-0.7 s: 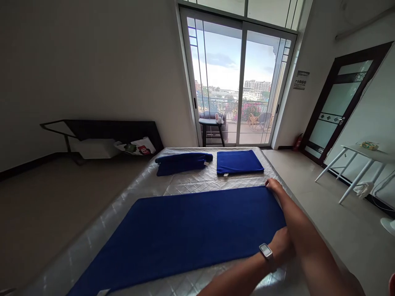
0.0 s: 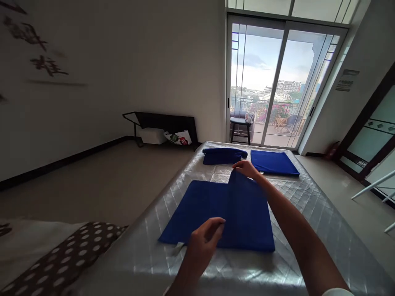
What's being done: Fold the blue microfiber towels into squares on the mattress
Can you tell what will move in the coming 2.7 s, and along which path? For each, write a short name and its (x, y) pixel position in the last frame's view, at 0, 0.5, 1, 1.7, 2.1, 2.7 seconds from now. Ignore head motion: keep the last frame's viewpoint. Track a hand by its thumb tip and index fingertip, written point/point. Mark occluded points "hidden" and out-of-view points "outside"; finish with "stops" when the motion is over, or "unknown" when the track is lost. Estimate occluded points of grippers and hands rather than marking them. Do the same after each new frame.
blue microfiber towel: (223, 214) (206, 223) (207, 218) (238, 191) (294, 219) (239, 223)
left hand: (223, 224)/(223, 223) (161, 238)/(165, 235) (161, 231)/(164, 233) (202, 193)/(198, 185) (260, 207)/(263, 204) (198, 240)/(201, 241)
right hand: (235, 168)/(231, 167) (194, 183)/(189, 183) (197, 172)/(194, 173) (281, 139)/(279, 137) (276, 141)/(275, 138) (257, 223)/(254, 223)

